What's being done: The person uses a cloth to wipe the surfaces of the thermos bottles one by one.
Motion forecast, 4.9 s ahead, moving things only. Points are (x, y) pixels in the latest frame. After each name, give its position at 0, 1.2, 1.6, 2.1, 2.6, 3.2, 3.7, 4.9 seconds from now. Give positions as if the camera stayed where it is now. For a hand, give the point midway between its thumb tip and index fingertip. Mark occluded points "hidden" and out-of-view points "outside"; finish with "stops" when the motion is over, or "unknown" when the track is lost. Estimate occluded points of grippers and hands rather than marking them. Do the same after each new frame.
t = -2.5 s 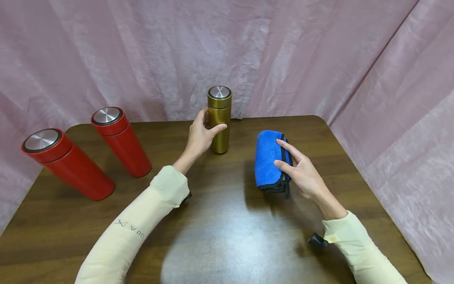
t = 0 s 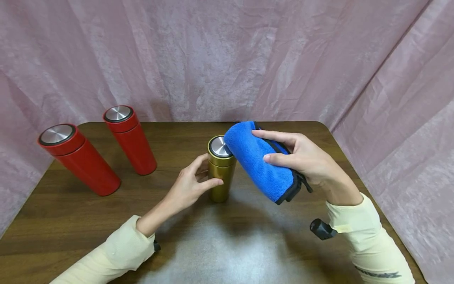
blue folded cloth: (262, 162) (248, 146) (264, 153) (263, 164) (245, 157) (255, 145) (269, 158) (240, 155)
right hand: (255, 145) (239, 132) (253, 137) (251, 148) (234, 141) (244, 130) (254, 140) (229, 139)

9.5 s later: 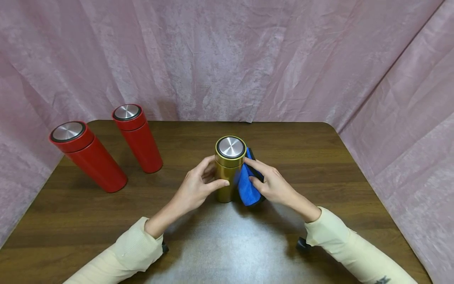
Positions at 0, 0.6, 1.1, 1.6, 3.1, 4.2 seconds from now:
gold thermos bottle: (228, 171) (229, 171) (223, 160) (223, 158) (220, 156) (227, 160)
blue folded cloth: (250, 180) (248, 194) (261, 177) (259, 145) (248, 206) (263, 157)
left hand: (224, 170) (223, 168) (219, 153) (218, 148) (216, 146) (222, 152)
right hand: (244, 168) (239, 181) (251, 163) (254, 135) (239, 197) (250, 141)

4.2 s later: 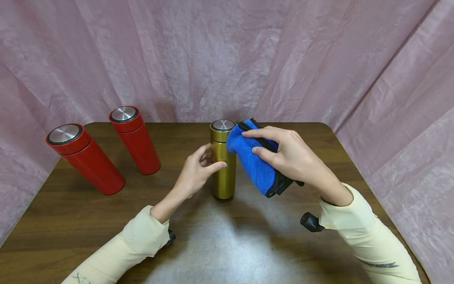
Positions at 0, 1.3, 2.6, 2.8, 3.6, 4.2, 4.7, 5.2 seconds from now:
gold thermos bottle: (224, 160) (217, 157) (206, 139) (205, 134) (204, 137) (206, 136) (207, 139) (208, 142)
blue folded cloth: (260, 157) (239, 188) (268, 188) (269, 185) (259, 171) (251, 184) (247, 200) (257, 181)
left hand: (219, 153) (213, 150) (199, 133) (197, 130) (192, 129) (191, 129) (192, 131) (192, 135)
right hand: (246, 142) (233, 183) (263, 174) (267, 172) (257, 166) (250, 175) (244, 190) (255, 175)

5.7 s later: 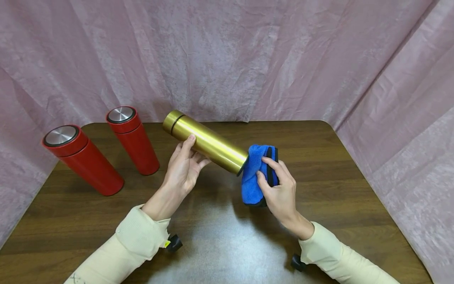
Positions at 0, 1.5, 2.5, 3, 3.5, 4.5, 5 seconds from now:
gold thermos bottle: (206, 143) (208, 144) (211, 164) (189, 175) (157, 172) (130, 176) (128, 176)
blue folded cloth: (259, 174) (253, 188) (268, 174) (274, 172) (280, 171) (292, 176) (292, 178)
left hand: (191, 135) (194, 137) (197, 155) (181, 163) (151, 166) (126, 171) (125, 176)
right hand: (257, 165) (251, 179) (266, 163) (276, 159) (282, 158) (294, 162) (294, 165)

